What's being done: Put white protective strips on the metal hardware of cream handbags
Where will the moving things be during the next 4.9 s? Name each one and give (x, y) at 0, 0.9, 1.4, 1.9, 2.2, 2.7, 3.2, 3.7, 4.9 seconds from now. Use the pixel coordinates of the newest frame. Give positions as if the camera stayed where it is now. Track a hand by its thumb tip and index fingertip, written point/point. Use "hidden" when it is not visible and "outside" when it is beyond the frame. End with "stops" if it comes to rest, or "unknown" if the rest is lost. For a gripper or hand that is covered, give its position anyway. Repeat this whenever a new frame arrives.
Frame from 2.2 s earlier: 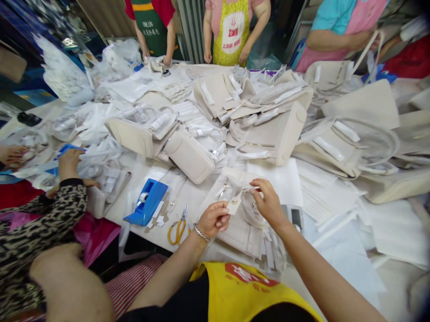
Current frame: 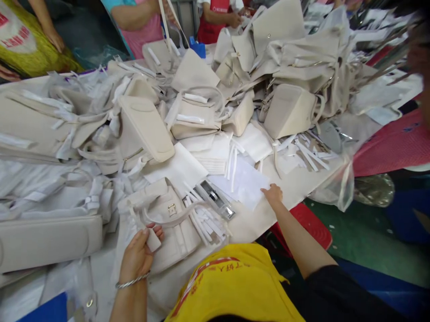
cream handbag with hanging tag: (158, 225) (158, 230) (155, 239) (136, 253) (135, 254) (149, 248) (137, 256) (143, 254) (144, 253)
small white protective paper sheet: hidden hidden (215, 206) (153, 245) (158, 238) (146, 236) (145, 239) (144, 241) (127, 234)
left hand: (152, 232)/(153, 227) (148, 232)/(150, 229) (134, 241)/(135, 242) (113, 259)/(117, 255) (116, 255)/(119, 254) (131, 251)/(135, 249) (135, 251)/(138, 247) (135, 245)/(135, 242) (127, 242)/(130, 240)
right hand: (264, 190)/(272, 186) (274, 185)/(273, 190) (223, 206)/(222, 199) (164, 244)/(165, 240) (169, 242)/(170, 237) (146, 258)/(147, 245) unknown

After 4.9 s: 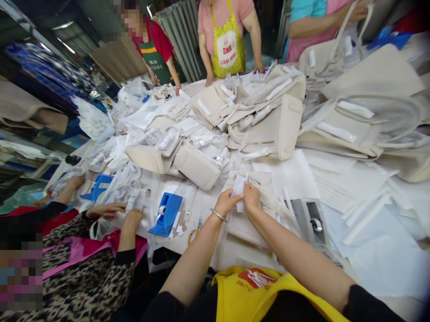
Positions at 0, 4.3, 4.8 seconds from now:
cream handbag with hanging tag: (247, 213) (237, 183) (240, 188)
left hand: (243, 197)/(240, 197) (233, 189)/(233, 185) unknown

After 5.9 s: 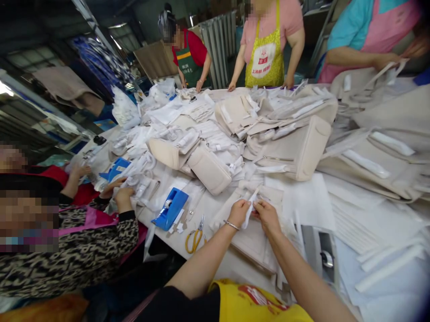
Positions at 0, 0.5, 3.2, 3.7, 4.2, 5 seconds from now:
cream handbag with hanging tag: (252, 224) (253, 223) (233, 206) (240, 202) (251, 206) (261, 220)
left hand: (249, 203)/(250, 210) (250, 206)/(249, 208) (172, 243)/(188, 239) (246, 210)/(248, 217) (248, 209)/(249, 218) (253, 210)/(251, 213)

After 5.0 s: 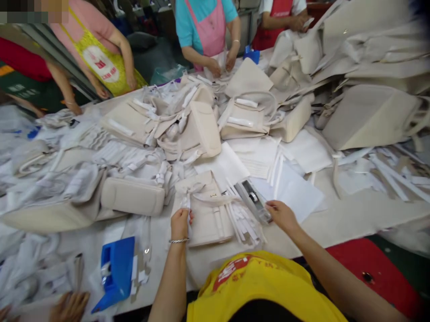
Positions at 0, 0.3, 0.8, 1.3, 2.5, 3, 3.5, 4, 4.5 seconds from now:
cream handbag with hanging tag: (204, 210) (205, 213) (206, 209) (204, 208) (196, 222) (196, 223) (195, 223) stops
small white protective paper sheet: (188, 215) (189, 213) (193, 212) (192, 219) (190, 216) (189, 230) (192, 238) (187, 243) (190, 244)
left hand: (192, 208)/(194, 211) (190, 210)/(193, 213) (193, 209)/(195, 211) (193, 209)/(195, 211) (189, 220)/(189, 216) (187, 220)/(189, 221) (191, 224)/(191, 224) (188, 226)/(189, 224) (186, 226)/(191, 228)
right hand: (269, 209)/(266, 208) (273, 217)/(274, 216) (277, 218)/(278, 220) (281, 229)/(280, 227) (190, 211)/(194, 214) (191, 218)/(191, 216) (189, 221)/(188, 217) (187, 215)/(185, 222) (184, 224)/(183, 225)

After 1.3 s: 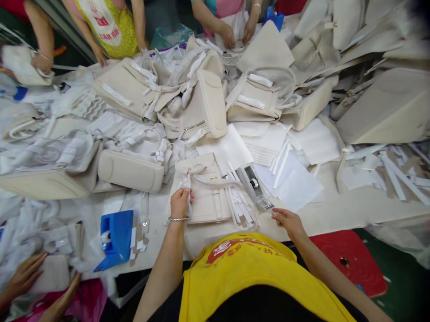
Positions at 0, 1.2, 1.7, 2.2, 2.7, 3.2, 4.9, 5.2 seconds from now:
cream handbag with hanging tag: (202, 190) (193, 202) (193, 203) (192, 203) (189, 206) (191, 205) (197, 207) (198, 203)
small white protective paper sheet: (189, 199) (187, 196) (186, 209) (188, 217) (183, 221) (186, 222) hidden hidden
left hand: (191, 189)/(192, 191) (186, 199)/(186, 196) (184, 199)/(186, 201) (188, 203)/(188, 203) (185, 205)/(186, 204) (184, 205)/(188, 208) (162, 220)/(169, 218) (168, 208)/(174, 210)
right hand: (276, 215)/(274, 213) (187, 191)/(192, 194) (188, 198)/(188, 196) (186, 200)/(185, 197) (185, 195)/(182, 201) (181, 203)/(180, 204) (225, 213)/(230, 202) (220, 211)/(222, 206)

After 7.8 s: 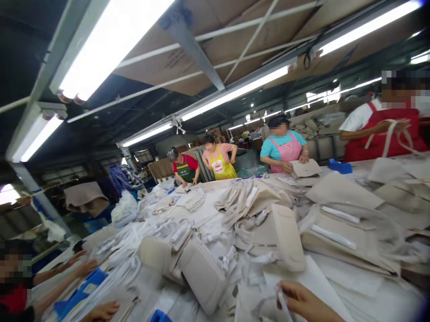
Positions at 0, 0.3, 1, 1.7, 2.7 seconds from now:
cream handbag with hanging tag: (259, 306) outside outside outside outside
right hand: (281, 304)/(281, 309) (283, 307)/(285, 319) outside outside outside

